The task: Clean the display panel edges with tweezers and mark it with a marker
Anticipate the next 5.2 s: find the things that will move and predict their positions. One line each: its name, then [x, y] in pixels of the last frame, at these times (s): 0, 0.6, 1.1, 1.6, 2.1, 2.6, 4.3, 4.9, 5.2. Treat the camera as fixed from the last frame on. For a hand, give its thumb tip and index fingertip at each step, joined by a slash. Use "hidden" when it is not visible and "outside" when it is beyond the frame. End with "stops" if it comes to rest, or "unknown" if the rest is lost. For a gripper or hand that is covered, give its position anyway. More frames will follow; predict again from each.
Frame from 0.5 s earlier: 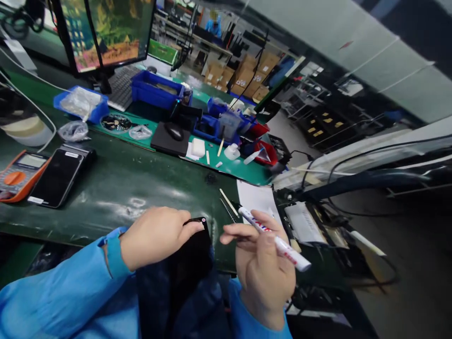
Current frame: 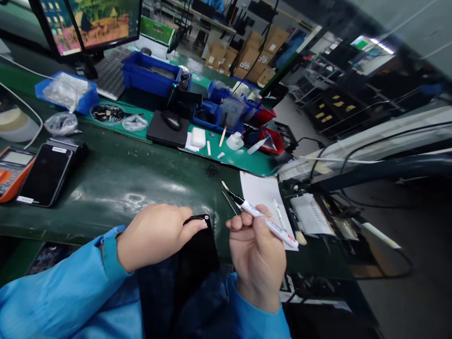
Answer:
black display panel with protective film: [182, 287] [181, 290] [170, 287] [171, 277] [163, 226] [167, 177] [227, 302] [225, 306] [228, 306]
white paint marker: [263, 220] [238, 249] [221, 243] [223, 232] [272, 238] [237, 225] [379, 211] [245, 218] [239, 218]
left hand: [204, 221]/[183, 229] [200, 221]/[186, 225] [188, 217]/[186, 214] [143, 216]/[150, 217] [136, 177]/[133, 187] [124, 162]/[133, 166] [179, 229]/[176, 229] [191, 253]/[190, 252] [194, 254]/[192, 255]
right hand: [264, 215]/[255, 208] [215, 243]/[217, 226] [199, 240]/[208, 228] [197, 229]/[211, 220] [263, 224]/[258, 223] [212, 221]/[226, 222] outside/[349, 212] [252, 215]/[237, 212] [248, 208]/[233, 214]

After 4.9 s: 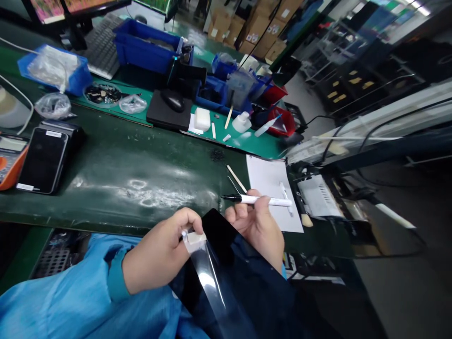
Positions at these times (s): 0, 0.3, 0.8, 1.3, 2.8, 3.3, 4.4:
black display panel with protective film: [237, 287] [241, 287] [240, 291] [239, 291] [239, 290] [238, 289] [195, 214]
white paint marker: [258, 200] [250, 199] [238, 197] [235, 198] [235, 199] [235, 198] [298, 183]
left hand: [199, 236]/[198, 236] [203, 237]/[200, 238] [203, 235]/[202, 234] [202, 234]/[202, 234] [204, 234]/[201, 234] [204, 234]/[201, 234] [162, 155]/[150, 166]
right hand: [266, 195]/[248, 194] [262, 189]/[243, 196] [246, 186]/[234, 197] [242, 184]/[231, 197] [242, 186]/[233, 198] [241, 186]/[231, 197] [320, 171]/[284, 175]

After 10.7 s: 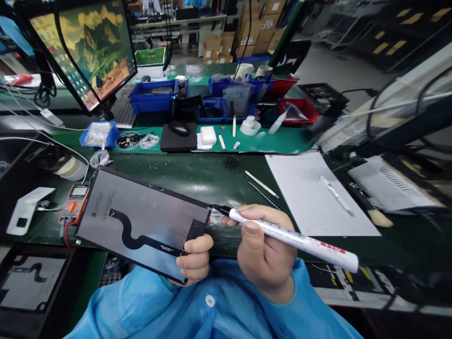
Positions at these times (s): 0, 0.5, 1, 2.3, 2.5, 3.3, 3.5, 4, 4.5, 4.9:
black display panel with protective film: [141, 224] [130, 217] [117, 208] [263, 277] [258, 267] [260, 281] [255, 281] [251, 273] [255, 277] [253, 277]
white paint marker: [286, 236] [288, 237] [336, 236] [272, 200] [267, 196] [281, 198] [276, 199] [293, 198] [290, 219] [298, 217]
right hand: [240, 222]/[240, 214] [245, 223]/[243, 216] [291, 217]/[286, 212] [271, 192]/[255, 183] [266, 190]/[250, 182] [285, 192]/[261, 178] [280, 192]/[257, 180] [289, 196]/[273, 177] [263, 216]/[253, 202] [272, 210]/[261, 196]

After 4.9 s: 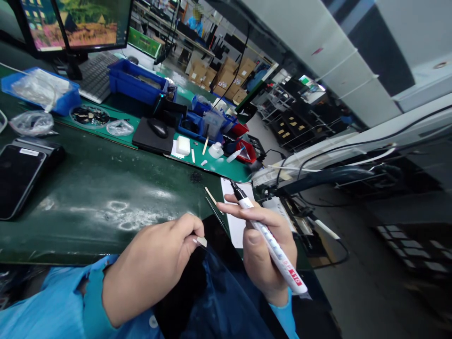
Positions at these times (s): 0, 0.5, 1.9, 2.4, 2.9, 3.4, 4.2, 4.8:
black display panel with protective film: [215, 292] [219, 294] hidden [219, 238] [193, 224] [147, 202] [80, 170] [81, 169]
white paint marker: [268, 239] [284, 239] hidden [358, 255] [290, 227] [250, 190] [220, 150] [218, 149]
right hand: [247, 230]/[241, 215] [266, 220]/[263, 212] unknown

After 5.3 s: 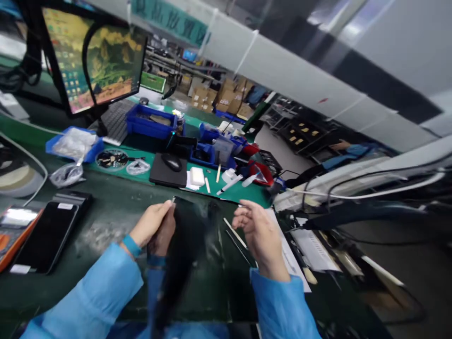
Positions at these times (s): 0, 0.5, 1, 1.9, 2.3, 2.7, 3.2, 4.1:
black display panel with protective film: [187, 268] [189, 293] [187, 311] [189, 315] [189, 312] [190, 316] [192, 311] [192, 320]
left hand: [172, 204]/[168, 217] [180, 227]/[172, 239] [180, 248]/[173, 252] [178, 250]/[173, 254] [180, 251]/[175, 256] [186, 258]/[183, 262] stops
right hand: [254, 203]/[242, 200] [201, 270]/[193, 257] [192, 251]/[188, 247] [188, 250]/[186, 251] [192, 251]/[191, 252] [201, 252]/[201, 255] [198, 258]/[194, 258] [197, 255]/[196, 259]

